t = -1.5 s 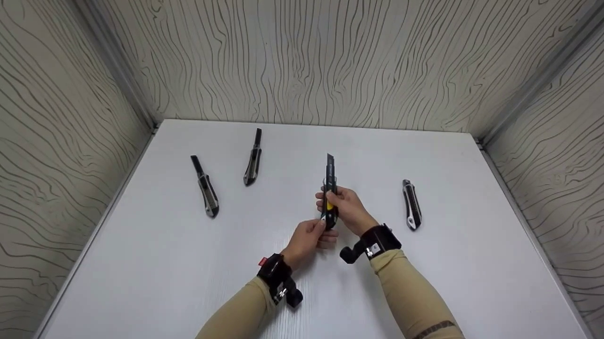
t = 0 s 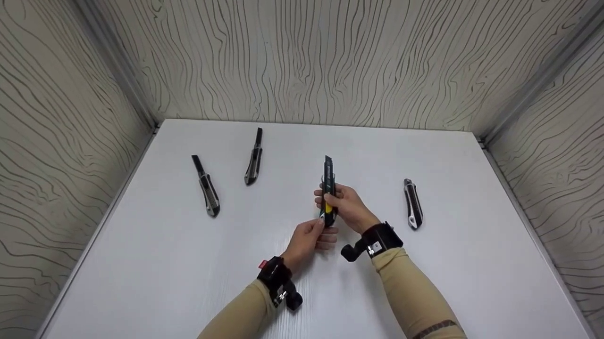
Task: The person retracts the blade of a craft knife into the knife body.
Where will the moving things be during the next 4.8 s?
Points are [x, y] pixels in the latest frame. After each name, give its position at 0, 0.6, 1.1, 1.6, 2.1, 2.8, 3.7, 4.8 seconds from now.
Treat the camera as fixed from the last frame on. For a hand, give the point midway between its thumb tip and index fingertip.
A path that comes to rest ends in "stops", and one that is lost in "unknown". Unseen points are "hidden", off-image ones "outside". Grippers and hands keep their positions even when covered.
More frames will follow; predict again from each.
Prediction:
right hand: [330, 199] [330, 201] [330, 202] [329, 203] [329, 204] [328, 206] [326, 208] [339, 213]

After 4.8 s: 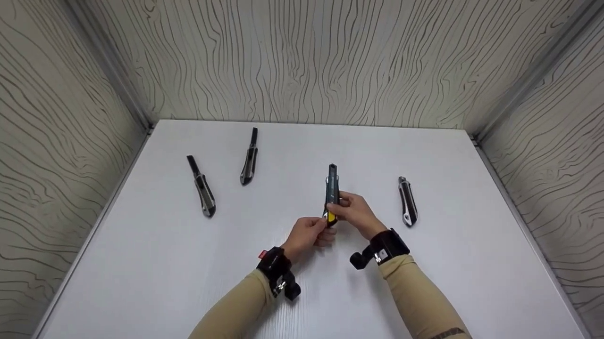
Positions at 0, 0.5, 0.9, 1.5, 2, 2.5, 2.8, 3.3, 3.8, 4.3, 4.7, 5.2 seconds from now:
black and yellow craft knife: [332, 195] [355, 196] [376, 199] [385, 201] stops
left hand: [338, 231] [358, 235] [373, 236] [357, 236] [350, 236] [346, 236] [341, 234] [308, 216] [262, 198] [251, 190] [257, 189] [258, 185]
right hand: [334, 211] [357, 211] [378, 213] [390, 213] [391, 212] [395, 215] [396, 206] [367, 207] [329, 213] [317, 215] stops

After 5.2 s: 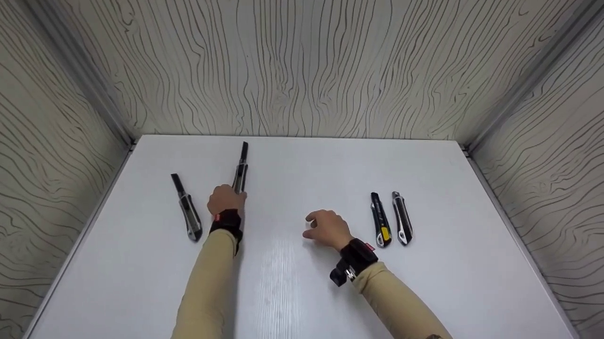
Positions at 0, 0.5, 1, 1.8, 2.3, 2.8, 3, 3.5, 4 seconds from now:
silver and black craft knife: [241, 176] [243, 178] [256, 182] [296, 205] [314, 217] [319, 223] [321, 224] stops
left hand: [247, 204] [249, 207] [260, 213] [297, 232] [316, 243] [324, 252] [326, 250] [329, 254] [330, 256]
right hand: [313, 236] [314, 238] [317, 238] [324, 224] [327, 213] stops

